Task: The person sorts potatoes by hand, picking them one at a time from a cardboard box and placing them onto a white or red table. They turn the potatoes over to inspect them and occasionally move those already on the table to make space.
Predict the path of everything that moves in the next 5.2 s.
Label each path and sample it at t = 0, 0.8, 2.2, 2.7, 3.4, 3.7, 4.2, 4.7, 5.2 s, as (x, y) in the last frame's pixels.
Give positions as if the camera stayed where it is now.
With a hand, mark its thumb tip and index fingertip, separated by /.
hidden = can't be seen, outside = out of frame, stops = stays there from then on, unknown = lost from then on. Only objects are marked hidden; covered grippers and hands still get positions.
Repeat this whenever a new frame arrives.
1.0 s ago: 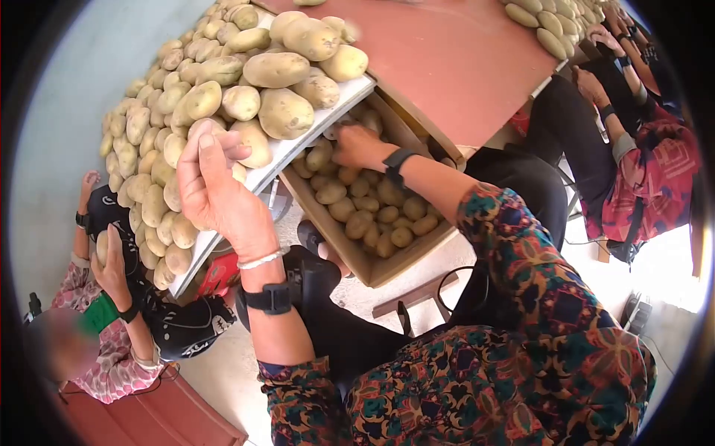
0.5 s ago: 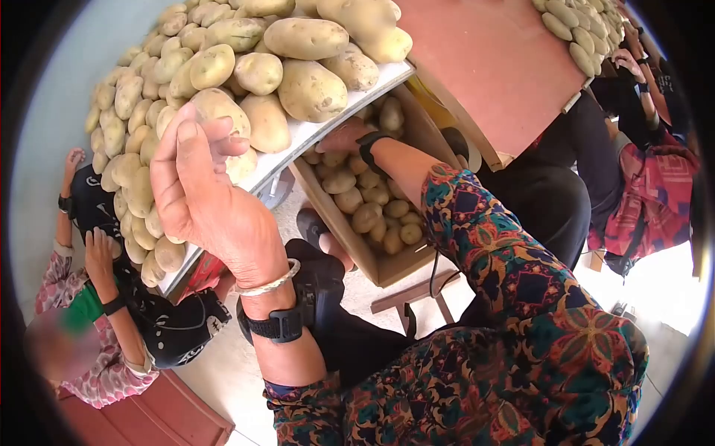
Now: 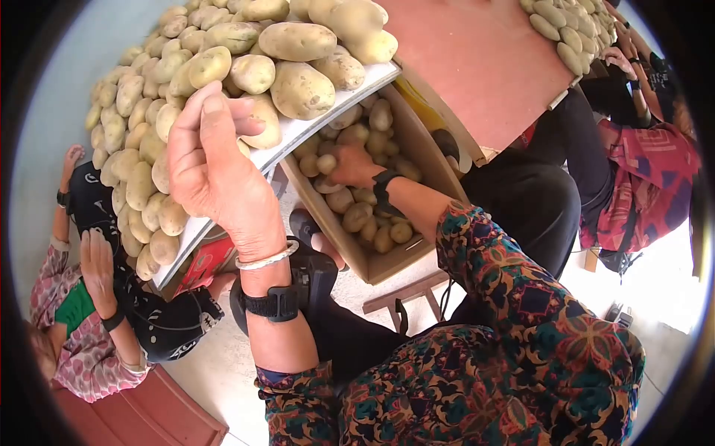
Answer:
large pale oblong potato: hidden (396, 85) outside (243, 12) (249, 16) stops
left hand: (214, 104)/(217, 85) (339, 122)/(316, 82) (232, 100)/(295, 91) (229, 108)/(273, 96) (228, 105)/(264, 96) (218, 101)/(255, 87) (215, 97)/(259, 79) (213, 95)/(251, 78) (207, 96)/(241, 79)
right hand: (330, 183)/(330, 158) (396, 96)/(345, 74) outside outside (384, 168)/(389, 161) (386, 151)/(386, 135) (361, 125)/(358, 101) (366, 120)/(356, 98) (383, 147)/(379, 135)

